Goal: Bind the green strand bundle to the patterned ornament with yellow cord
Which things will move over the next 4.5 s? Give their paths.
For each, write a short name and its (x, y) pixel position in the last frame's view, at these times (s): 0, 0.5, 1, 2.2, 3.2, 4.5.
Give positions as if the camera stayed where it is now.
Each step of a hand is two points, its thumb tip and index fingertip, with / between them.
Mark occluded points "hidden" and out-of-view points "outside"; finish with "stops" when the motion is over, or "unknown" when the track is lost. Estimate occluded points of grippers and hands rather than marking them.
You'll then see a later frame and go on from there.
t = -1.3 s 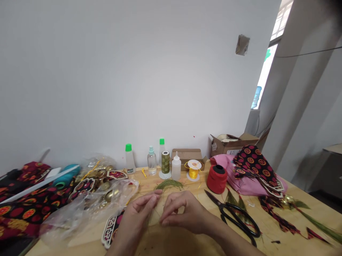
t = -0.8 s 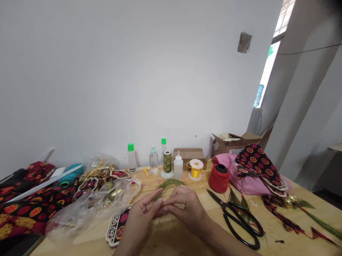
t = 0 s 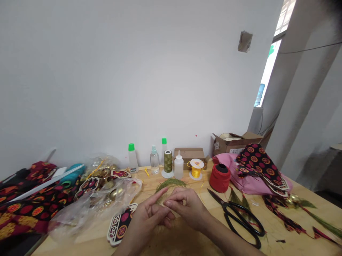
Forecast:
thin green threads: (164, 204) (165, 204) (169, 205) (169, 204) (169, 201) (171, 198)
left hand: (170, 205)/(167, 187) (169, 206)/(164, 184) (174, 208)/(177, 201) (170, 203)/(174, 209) (145, 192)/(145, 186) unknown
right hand: (167, 203)/(164, 210) (167, 203)/(164, 212) (169, 204)/(168, 209) (171, 201)/(169, 205) (170, 196)/(172, 200) (172, 196)/(173, 199)

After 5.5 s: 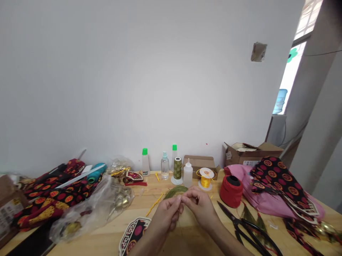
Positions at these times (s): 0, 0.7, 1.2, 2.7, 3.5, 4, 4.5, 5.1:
thin green threads: (181, 198) (187, 208) (188, 208) (177, 210) (185, 209) (177, 203) (186, 210) (188, 216)
left hand: (180, 195)/(180, 212) (190, 207)/(199, 216) (190, 211)/(191, 217) (171, 200)/(173, 196) (181, 208)/(188, 206) (169, 197)/(170, 194) (178, 206)/(180, 208) (190, 222)/(195, 227)
right hand: (183, 197)/(182, 204) (187, 211)/(186, 218) (191, 201)/(187, 207) (191, 249)/(188, 252) (188, 211)/(185, 213) (188, 222)/(186, 216) (189, 210)/(185, 215) (189, 213)/(189, 218)

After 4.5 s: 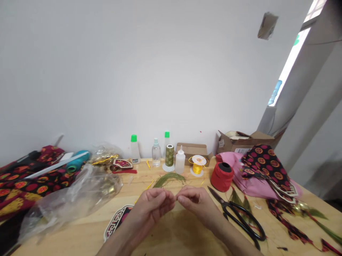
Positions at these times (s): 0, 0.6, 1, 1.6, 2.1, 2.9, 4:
left hand: (167, 194)/(170, 197) (180, 209)/(184, 215) (172, 196)/(179, 193) (175, 194)/(182, 190) (175, 196)/(181, 195) (181, 207)/(182, 217) (179, 199)/(182, 206)
right hand: (179, 198)/(174, 203) (178, 201)/(178, 206) (176, 200)/(177, 204) (173, 204)/(172, 207) (176, 199)/(178, 205) (179, 196)/(180, 204) (179, 194)/(178, 201)

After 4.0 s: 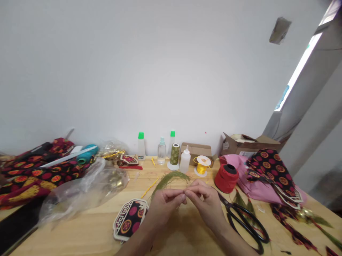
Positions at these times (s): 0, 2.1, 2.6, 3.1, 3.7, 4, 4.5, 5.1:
green strand bundle: (170, 176) (161, 184) (181, 193) (181, 193) (181, 197) (180, 200) (188, 216) (194, 209)
thin green threads: (184, 193) (141, 171) (151, 174) (158, 176) (160, 177) (159, 177) (159, 177) (167, 181)
left hand: (186, 196)/(189, 203) (144, 170)/(141, 173) (151, 172)/(148, 176) (159, 176)/(157, 183) (160, 177)/(158, 182) (160, 177)/(159, 181) (161, 176)/(158, 183) (170, 180)/(166, 189)
right hand: (187, 191)/(185, 198) (167, 189)/(159, 188) (194, 195)/(190, 199) (193, 196)/(196, 203) (185, 216)/(183, 215) (175, 184)/(173, 178) (196, 202)/(192, 204) (198, 197)/(200, 200)

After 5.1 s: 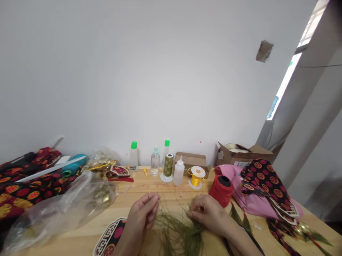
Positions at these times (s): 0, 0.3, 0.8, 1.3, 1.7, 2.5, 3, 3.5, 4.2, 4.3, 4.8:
green strand bundle: (184, 233) (180, 239) stops
thin green threads: (159, 197) (161, 199) (160, 198) (161, 198) (163, 199) (166, 203) (166, 202) (162, 198) (166, 204) (166, 204) (164, 198)
left hand: (161, 196)/(157, 206) (162, 197)/(159, 205) (159, 196)/(158, 202) (161, 196)/(160, 201) (161, 197)/(161, 199) (165, 202)/(165, 205) (162, 201)/(163, 199) (158, 199)/(159, 195) (167, 205)/(168, 205) (167, 205)/(168, 205) (161, 198)/(164, 198)
right hand: (191, 214)/(194, 218) (180, 202)/(180, 203) (181, 200)/(180, 201) (182, 200)/(179, 205) (181, 204)/(180, 205) (186, 195)/(185, 200) (175, 211)/(174, 211) (179, 217)/(175, 213) (169, 215)/(164, 212) (170, 215)/(166, 215) (178, 201)/(178, 204)

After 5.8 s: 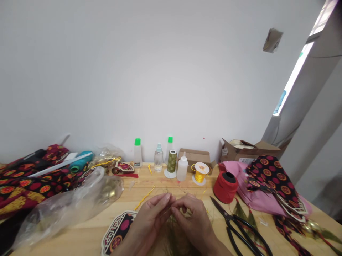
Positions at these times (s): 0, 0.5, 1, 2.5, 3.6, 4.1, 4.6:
thin green threads: (170, 200) (175, 199) (177, 203) stops
left hand: (170, 197)/(172, 199) (174, 201)/(179, 201) (179, 209)/(183, 212) (179, 210)/(179, 220) (184, 210)/(184, 228) (182, 211)/(182, 228) (180, 206)/(181, 222)
right hand: (176, 208)/(173, 212) (179, 200)/(177, 200) (179, 201)/(176, 206) (178, 204)/(174, 206) (178, 205)/(179, 209) (178, 207)/(180, 209) (178, 207)/(178, 202)

